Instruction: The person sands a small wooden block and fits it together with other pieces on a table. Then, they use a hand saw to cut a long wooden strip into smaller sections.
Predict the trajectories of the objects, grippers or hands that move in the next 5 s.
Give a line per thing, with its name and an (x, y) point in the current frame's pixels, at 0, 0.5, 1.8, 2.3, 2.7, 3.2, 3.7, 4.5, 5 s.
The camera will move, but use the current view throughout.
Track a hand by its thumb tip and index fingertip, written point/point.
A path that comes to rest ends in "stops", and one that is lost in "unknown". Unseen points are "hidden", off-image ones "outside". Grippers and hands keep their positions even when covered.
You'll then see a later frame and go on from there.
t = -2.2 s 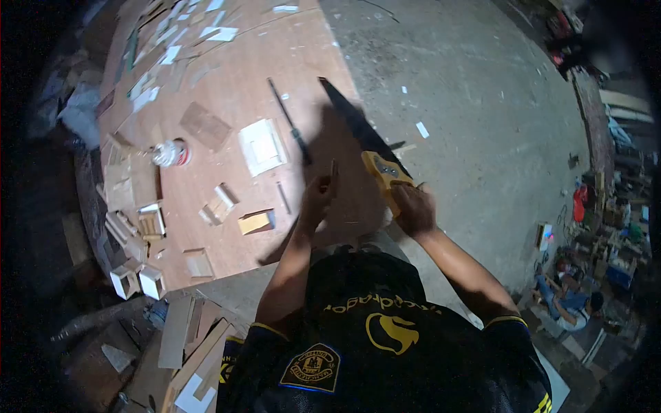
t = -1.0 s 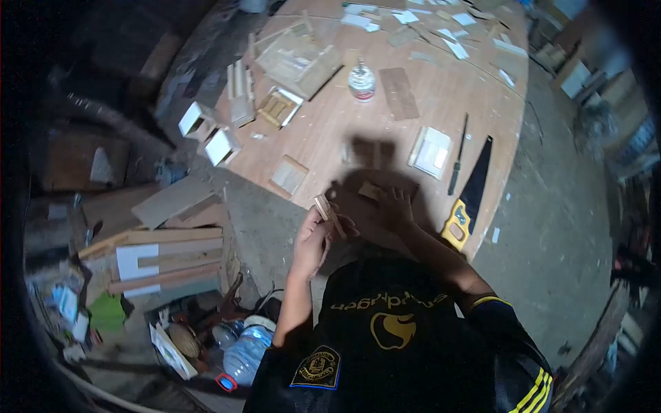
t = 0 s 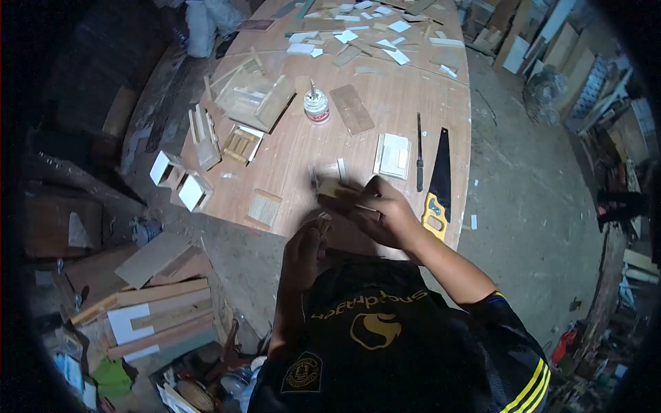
sanding block: (341, 195) (298, 190) (356, 211) (415, 264) (401, 282) (378, 295) (407, 310) (379, 331) (372, 335)
small narrow wooden block: (323, 227) (252, 225) (259, 210) (250, 203) (278, 210) (329, 291) (354, 335) hidden hidden
left hand: (317, 226)/(326, 230) (245, 215)/(263, 210) (259, 218)/(257, 203) (246, 211)/(255, 201) (265, 216)/(282, 217) (335, 295)/(337, 286) (354, 343)/(360, 327) (353, 345)/(367, 321) (350, 341)/(363, 321)
right hand: (358, 215)/(349, 196) (281, 211)/(278, 180) (316, 243)/(351, 199) (399, 282)/(425, 256) (385, 301)/(412, 274) (367, 331)/(383, 313) (392, 362)/(435, 332) (399, 368)/(402, 376) (407, 365)/(402, 380)

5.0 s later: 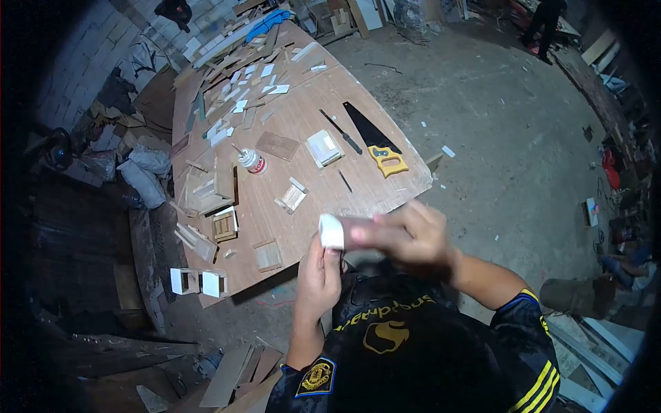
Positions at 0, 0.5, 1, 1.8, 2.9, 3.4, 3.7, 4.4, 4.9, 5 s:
sanding block: (353, 233) (380, 196) (333, 163) (340, 123) (406, 116) (390, 96) (330, 118) (202, 181) (205, 205) (216, 158)
small narrow wooden block: hidden (344, 223) hidden hidden (398, 168) (288, 160) (262, 171) (242, 193) (231, 207) (228, 210)
left hand: (332, 245)/(334, 227) (341, 227)/(348, 220) (329, 186)/(337, 181) (331, 144)/(344, 142) (384, 157)/(387, 160) (278, 162)/(298, 160) (244, 175)/(270, 174) (206, 201)/(232, 194) (209, 207)/(235, 212) (215, 207)/(237, 213)
right hand: (388, 224)/(366, 218) (386, 229)/(397, 169) (349, 192)/(344, 150) (342, 152)/(348, 109) (408, 146)/(410, 99) (390, 126)/(393, 83) (336, 143)/(347, 94) (221, 198)/(198, 164) (233, 216)/(201, 200) (234, 185)/(209, 168)

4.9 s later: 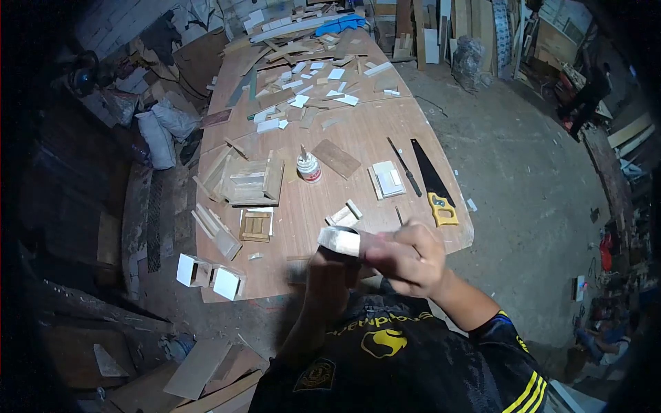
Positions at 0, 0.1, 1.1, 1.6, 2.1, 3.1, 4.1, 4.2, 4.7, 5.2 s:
sanding block: (354, 246) (383, 194) (398, 234) (431, 208) (418, 216) (489, 188) (445, 206) (431, 214) (446, 213) (387, 244)
small narrow wooden block: (356, 244) (350, 247) (368, 233) (377, 227) (387, 226) (409, 222) (413, 224) (398, 221) (346, 232) (288, 299)
left hand: (335, 240)/(356, 250) (339, 240)/(356, 250) (382, 244)/(376, 237) (379, 231)/(377, 231) (395, 231)/(390, 222) (418, 222)/(407, 210) (402, 216)/(400, 204) (389, 220)/(390, 206) (325, 230)/(342, 221) (280, 294)/(286, 290)
right hand: (379, 264)/(371, 247) (387, 229)/(384, 207) (417, 246)/(423, 210) (432, 233)/(445, 198) (431, 226)/(436, 199) (492, 209)/(497, 170) (448, 230)/(460, 190) (435, 242)/(447, 204) (446, 231)/(451, 201) (388, 250)/(390, 234)

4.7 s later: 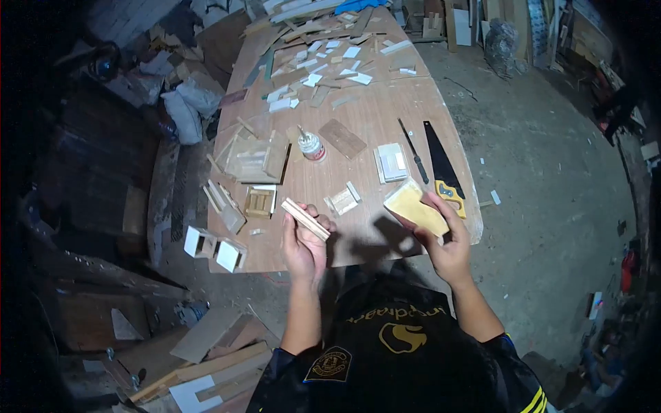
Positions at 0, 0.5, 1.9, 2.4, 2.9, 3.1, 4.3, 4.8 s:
sanding block: (416, 210) (381, 232) (375, 223) stops
small narrow wooden block: (306, 219) (272, 276) (309, 249) (311, 249) stops
left hand: (283, 216)/(301, 208) (264, 271)/(272, 267) (294, 247)/(295, 244) (294, 250)/(294, 247) (294, 254)/(295, 252) (294, 255)/(294, 253) (301, 268)/(298, 257) (305, 268)/(302, 259)
right hand: (415, 230)/(425, 196) (382, 238)/(386, 222) (305, 257)/(315, 256) stops

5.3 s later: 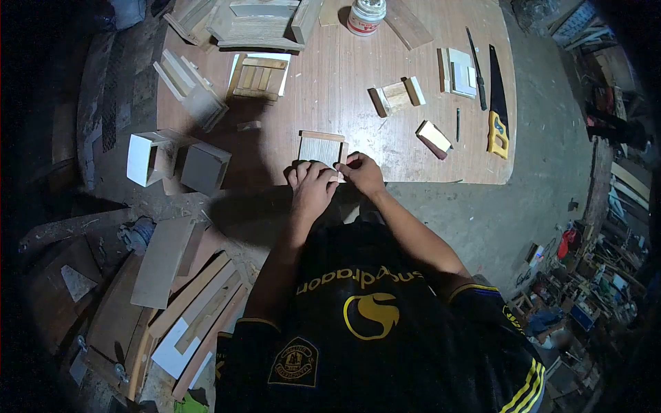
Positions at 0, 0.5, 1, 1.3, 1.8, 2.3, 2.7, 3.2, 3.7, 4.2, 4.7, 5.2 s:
left hand: (335, 183)/(334, 175) (335, 183)/(334, 175) (335, 183)/(334, 175) (334, 183)/(333, 175) (333, 182)/(331, 171) (291, 173)/(292, 168) stops

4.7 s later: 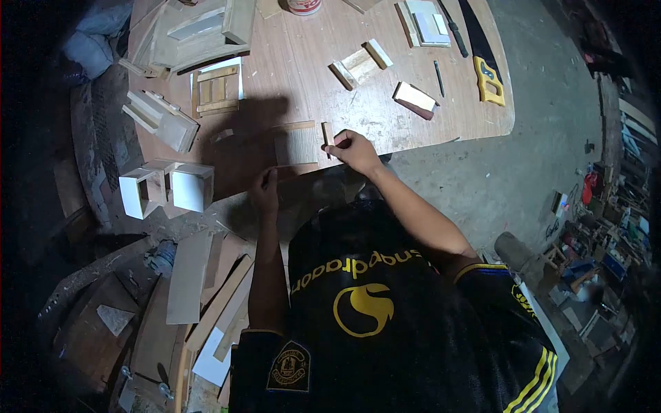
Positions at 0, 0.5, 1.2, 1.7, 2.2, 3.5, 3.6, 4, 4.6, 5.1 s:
left hand: (273, 170)/(271, 168) (274, 169)/(272, 168) (271, 171)/(271, 168) (277, 177)/(273, 164) (279, 175)/(277, 163) (279, 174)/(274, 164) (280, 174)/(274, 164) (279, 174)/(275, 165) (265, 183)/(260, 174) (270, 186)/(266, 182)
right hand: (326, 150)/(337, 147) (324, 150)/(336, 147) (326, 150)/(337, 146) (326, 176)/(322, 154) (320, 173)/(317, 157) (317, 164)/(315, 154) (317, 163)/(315, 154) (317, 162)/(315, 154) (332, 142)/(341, 130) (325, 144)/(325, 148)

